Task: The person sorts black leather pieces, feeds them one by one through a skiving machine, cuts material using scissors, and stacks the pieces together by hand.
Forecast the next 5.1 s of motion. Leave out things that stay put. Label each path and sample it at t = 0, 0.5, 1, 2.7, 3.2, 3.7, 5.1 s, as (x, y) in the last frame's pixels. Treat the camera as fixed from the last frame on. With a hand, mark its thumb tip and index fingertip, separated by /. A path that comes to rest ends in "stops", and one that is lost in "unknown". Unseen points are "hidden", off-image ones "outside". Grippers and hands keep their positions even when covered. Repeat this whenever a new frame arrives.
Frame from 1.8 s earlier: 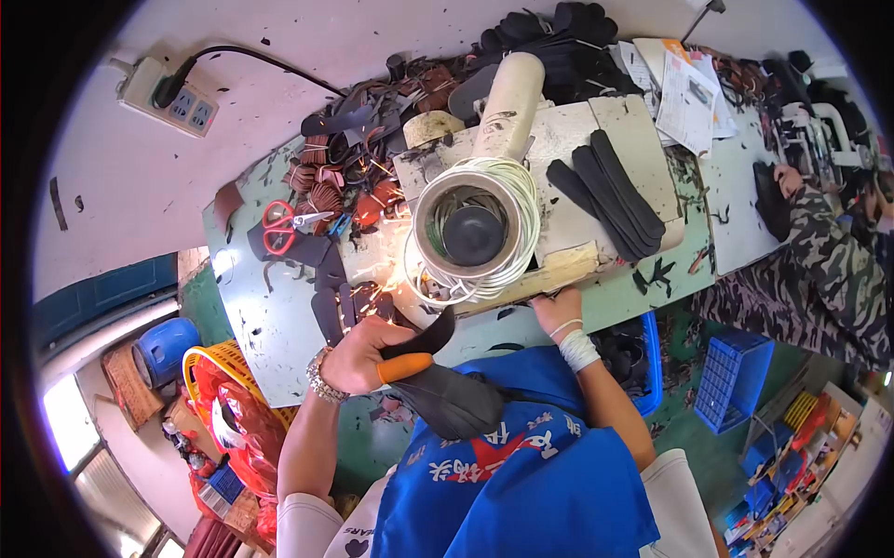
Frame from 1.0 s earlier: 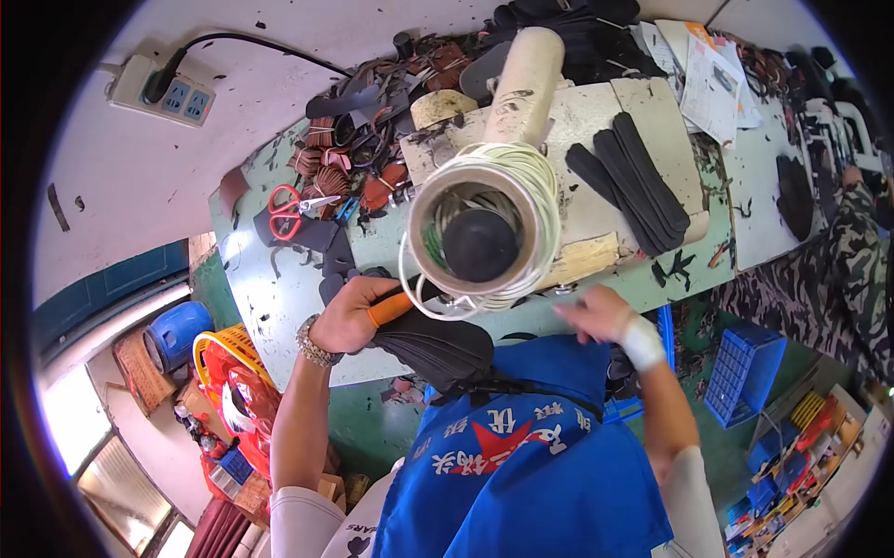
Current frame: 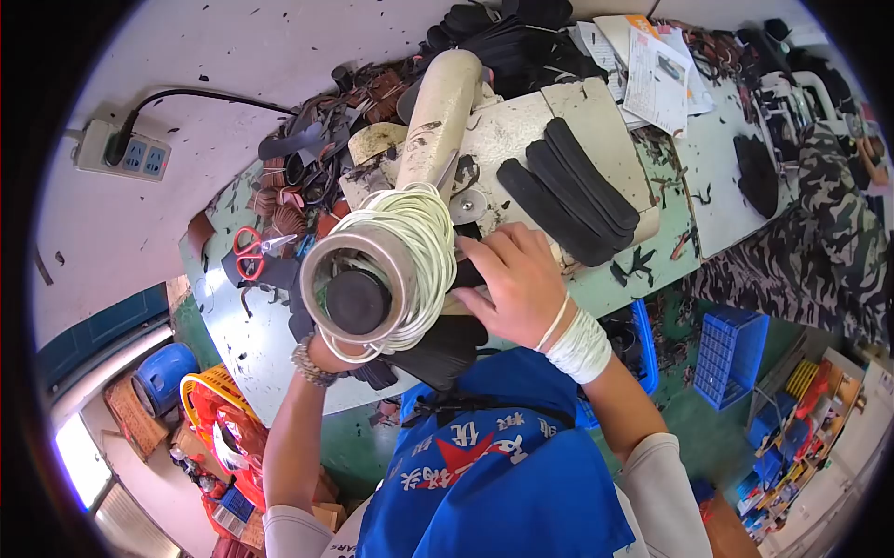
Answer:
bunch of black leather pieces: (441, 352) (434, 363) (402, 358) (462, 373) (460, 374) (458, 375) (395, 366)
left hand: (382, 328)/(381, 283) (387, 340)/(382, 287) (393, 350)/(402, 300) (437, 335)/(406, 271) (437, 335)/(409, 271) (436, 338)/(409, 271) (379, 326)/(371, 344)
right hand: (473, 269)/(468, 245) (496, 301)/(497, 299) (515, 310)/(509, 302) (381, 210)/(384, 192) (388, 211)/(365, 186) (386, 207)/(361, 179) (450, 217)/(451, 205)

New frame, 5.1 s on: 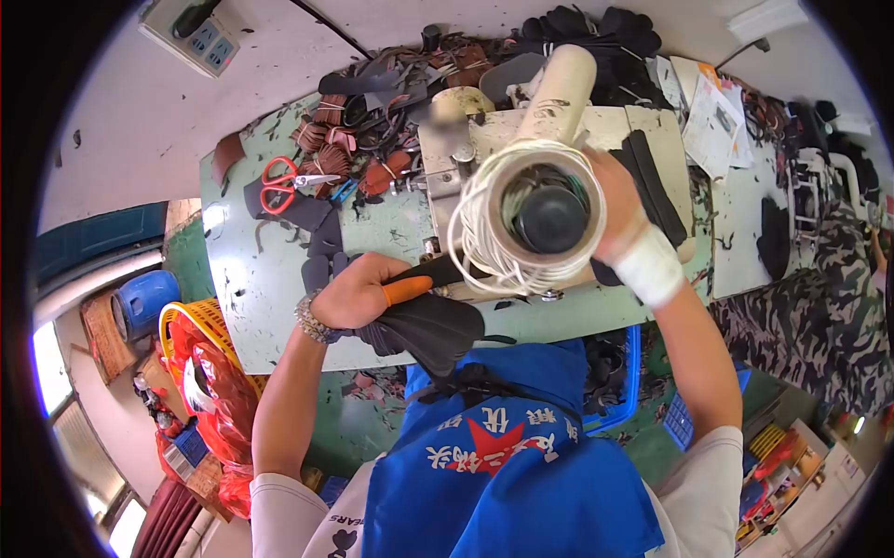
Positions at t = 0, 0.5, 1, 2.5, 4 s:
bunch of black leather pieces: (430, 329) (426, 309) (465, 341) (469, 327) (478, 320)
black leather strip: (436, 271) (607, 295) hidden hidden hidden
left hand: (424, 283)/(408, 302) (426, 293)/(426, 284) (421, 302)/(431, 240) (428, 288)/(439, 257) (421, 289)/(428, 251)
right hand: (536, 192)/(539, 182) (582, 300)/(582, 293) (564, 304)/(567, 298) (552, 268)/(555, 247) (553, 289)/(555, 274)

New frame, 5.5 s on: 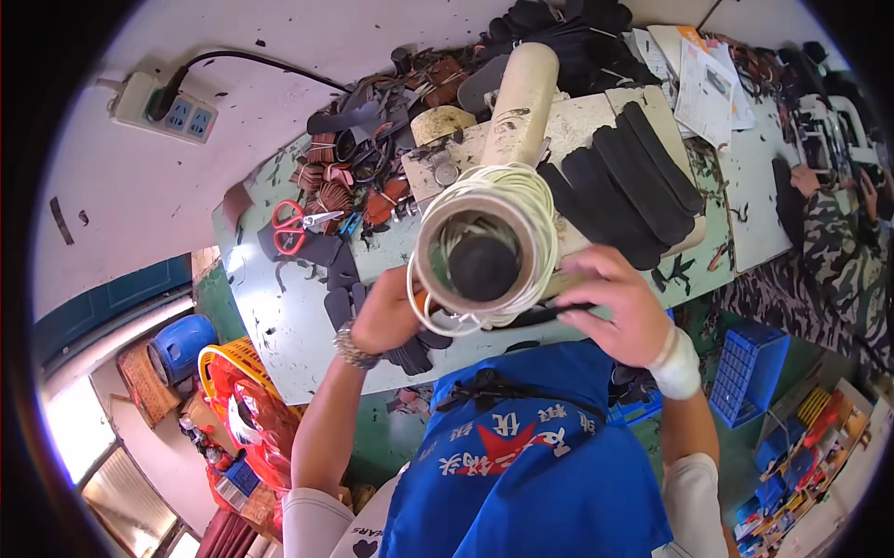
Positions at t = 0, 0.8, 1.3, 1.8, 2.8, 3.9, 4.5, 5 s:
stack of black leather strips: (626, 188) (626, 188) (626, 188) (626, 188) (626, 188) (630, 186) (695, 184) (686, 307)
left hand: (436, 285)/(436, 289) (499, 387)/(501, 393) (531, 375)/(527, 372) (536, 380)/(535, 367) (484, 289)/(486, 310) (635, 192)/(603, 184) (709, 208)/(681, 202) (712, 323)/(691, 317)
right hand: (574, 314)/(570, 304) (648, 239)/(662, 225) (660, 235)/(665, 223) (708, 272)/(712, 270) (539, 369)/(547, 365) (648, 189)/(677, 155) (697, 212)/(707, 196) (703, 328)/(686, 307)

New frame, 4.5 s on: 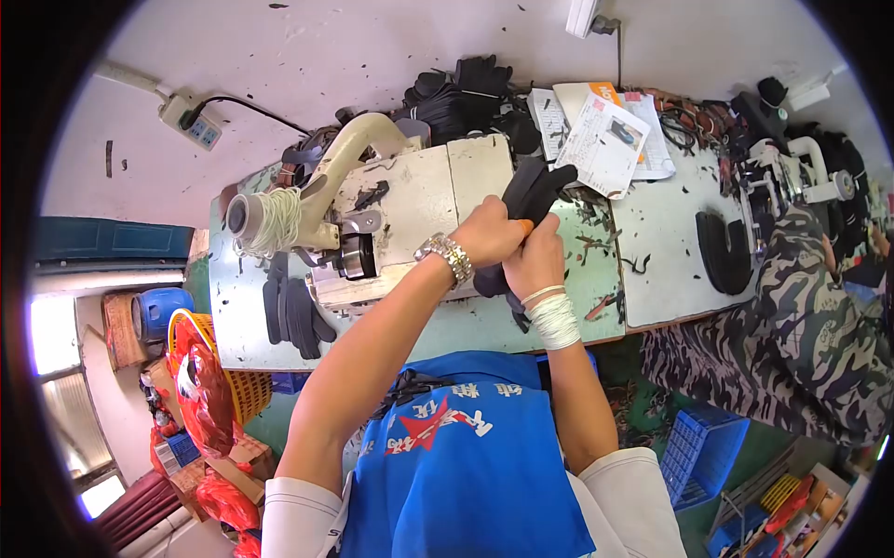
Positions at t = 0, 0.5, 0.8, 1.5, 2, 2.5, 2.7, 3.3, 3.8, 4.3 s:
stack of black leather strips: (522, 216) (475, 319) (487, 320) (435, 322) (430, 336) (420, 319) (418, 331) (428, 327) (439, 333) (421, 338)
black leather strip: hidden hidden hidden hidden (503, 319) (480, 295) (437, 298) hidden hidden hidden
left hand: (521, 234)/(504, 232) (478, 330)/(480, 330) (476, 354)/(459, 302) (445, 299)/(459, 288) (449, 329)/(461, 314) (445, 310)/(447, 290) (430, 306)/(441, 288) (422, 312)/(427, 296) (427, 328)/(436, 299) (420, 306)/(417, 244)
right hand: (516, 240)/(537, 227) (478, 336)/(471, 318) (466, 328)/(461, 315) (451, 340)/(454, 300) (499, 333)/(494, 336) (472, 321)/(481, 321) (451, 328)/(458, 325) (447, 333)/(439, 316) (455, 345)/(432, 326) (444, 320)/(404, 332)

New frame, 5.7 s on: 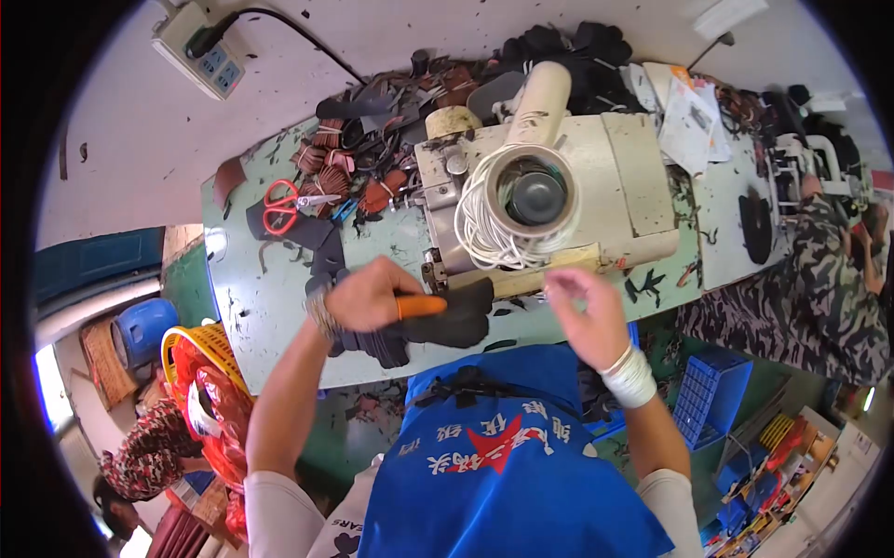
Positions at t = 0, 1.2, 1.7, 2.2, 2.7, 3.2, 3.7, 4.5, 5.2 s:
stack of black leather strips: (440, 319) hidden (462, 328) (428, 336) (423, 333) (437, 313) (433, 313) (466, 361) (446, 329)
black leather strip: hidden hidden hidden hidden hidden hidden hidden (634, 236) (630, 188)
black leather strip: hidden hidden hidden hidden hidden hidden hidden (565, 218) (549, 269)
left hand: (432, 309)/(406, 318) (438, 288)/(427, 294) (446, 281)/(434, 287) (418, 288)/(407, 298) (423, 288)/(412, 298) (452, 279)/(424, 290) (452, 275)/(427, 288) (438, 346)/(442, 333) (419, 334)/(415, 338)
right hand: (542, 296)/(541, 287) (646, 242)/(657, 225) (540, 255)/(544, 242) (599, 259)/(605, 249) (543, 260)/(550, 235) (551, 258)/(558, 242) (539, 269)/(540, 258) (663, 248)/(674, 221) (568, 285)/(571, 279)

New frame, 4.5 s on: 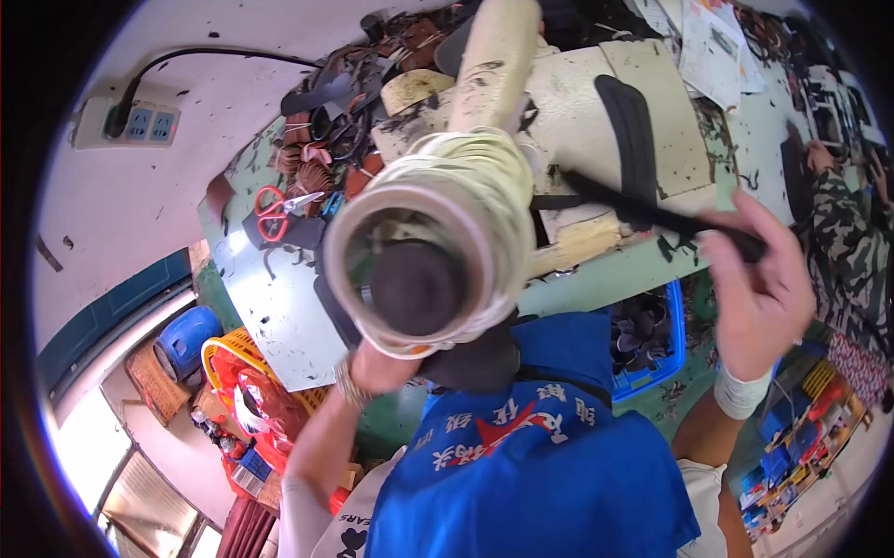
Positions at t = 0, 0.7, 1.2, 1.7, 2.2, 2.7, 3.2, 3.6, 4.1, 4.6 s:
stack of black leather strips: (472, 361) (442, 334) (412, 308) (411, 310) (409, 307) (486, 344) (480, 317) (462, 333) stops
black leather strip: (657, 215) (649, 142) (649, 142) (649, 142) (649, 142) hidden hidden hidden hidden hidden
black leather strip: (556, 202) (548, 262) hidden hidden hidden hidden hidden hidden hidden hidden
black leather strip: hidden hidden hidden (492, 329) (523, 357) (694, 164) (652, 142) stops
black leather strip: hidden hidden hidden hidden hidden hidden hidden (480, 323) (407, 289) (617, 236)
left hand: (438, 349)/(443, 333) (412, 345)/(410, 348) (400, 272)/(378, 289) (411, 271)/(387, 287) (407, 273)/(395, 274) (453, 342)/(450, 320) (466, 330)/(465, 321) (437, 341)/(442, 337) (395, 281)/(400, 287) (444, 286)/(452, 275)
right hand: (696, 238)/(712, 200) (577, 275)/(582, 265) (534, 245)/(539, 224) (543, 304)/(533, 291) (555, 336)/(547, 322) (705, 211)/(719, 181) (579, 276)/(586, 272) (548, 263)/(551, 256) (547, 269)/(554, 260) (605, 236)/(611, 221)

